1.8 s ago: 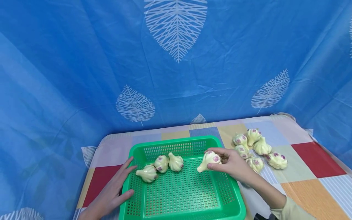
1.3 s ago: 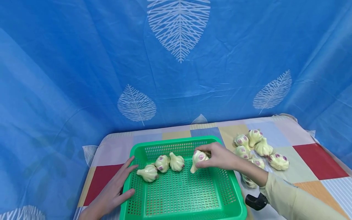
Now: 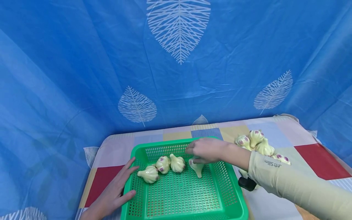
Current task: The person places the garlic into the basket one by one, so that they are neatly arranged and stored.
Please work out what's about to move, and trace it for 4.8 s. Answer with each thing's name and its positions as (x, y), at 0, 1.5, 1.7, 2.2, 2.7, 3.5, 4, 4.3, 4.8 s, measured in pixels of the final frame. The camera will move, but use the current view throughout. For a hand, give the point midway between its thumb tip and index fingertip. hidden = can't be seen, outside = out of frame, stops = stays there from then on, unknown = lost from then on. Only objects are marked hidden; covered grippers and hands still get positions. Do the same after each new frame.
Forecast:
right hand: (191, 159) (242, 159) (252, 162) (274, 176) (299, 183) (283, 157) (279, 159) stops

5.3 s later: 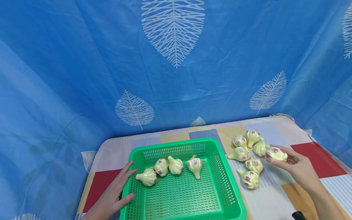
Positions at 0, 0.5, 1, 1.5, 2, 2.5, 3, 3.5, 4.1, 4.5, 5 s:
white garlic bulb with purple marks: (276, 155) (240, 150) (198, 167) (170, 180) (151, 200) (152, 197) (155, 192) stops
right hand: (275, 153) (238, 151) (196, 170) (168, 185) (149, 206) (150, 202) (152, 198) (152, 193) (158, 177) unknown

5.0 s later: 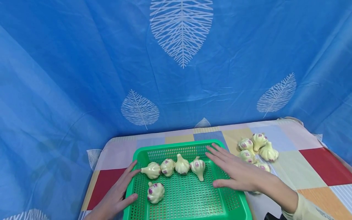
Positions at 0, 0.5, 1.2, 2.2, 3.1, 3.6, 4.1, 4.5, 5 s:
white garlic bulb: (269, 153) (269, 153) (269, 153) (269, 153) (271, 151) (274, 152) (271, 147) (247, 147) (212, 162)
right hand: (210, 168) (236, 161) (269, 170) (282, 156) (272, 151) (274, 152) (271, 147) (245, 147) (208, 167)

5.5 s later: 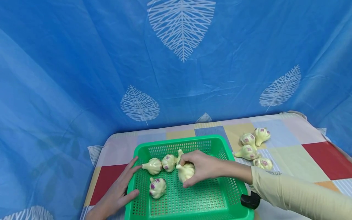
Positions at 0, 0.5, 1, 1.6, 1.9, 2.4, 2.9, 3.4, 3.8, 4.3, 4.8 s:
white garlic bulb: (186, 172) (176, 182) (174, 185) (174, 185) (174, 184) (178, 180) stops
right hand: (184, 181) (176, 191) (173, 194) (172, 193) (168, 191) (165, 175) (195, 165) (230, 158) (255, 160) (276, 164) (278, 167)

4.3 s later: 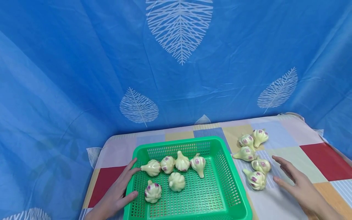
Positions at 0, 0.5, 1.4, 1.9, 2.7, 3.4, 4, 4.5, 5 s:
white garlic bulb with purple marks: (261, 166) (261, 166) (261, 164) (267, 166) (257, 154) (212, 162) (193, 176) (188, 183) (186, 186)
right hand: (274, 166) (277, 168) (262, 164) (266, 164) (260, 153) (211, 164) (193, 181) (187, 188) (187, 191)

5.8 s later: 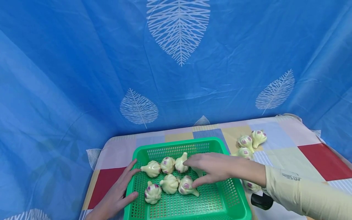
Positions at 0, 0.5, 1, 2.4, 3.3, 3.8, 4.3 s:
white garlic bulb with purple marks: (252, 185) (252, 185) (252, 185) (252, 185) (250, 178) (255, 165) (236, 170)
right hand: (189, 176) (211, 165) (241, 161) (258, 180) (251, 178) (258, 165) (236, 171)

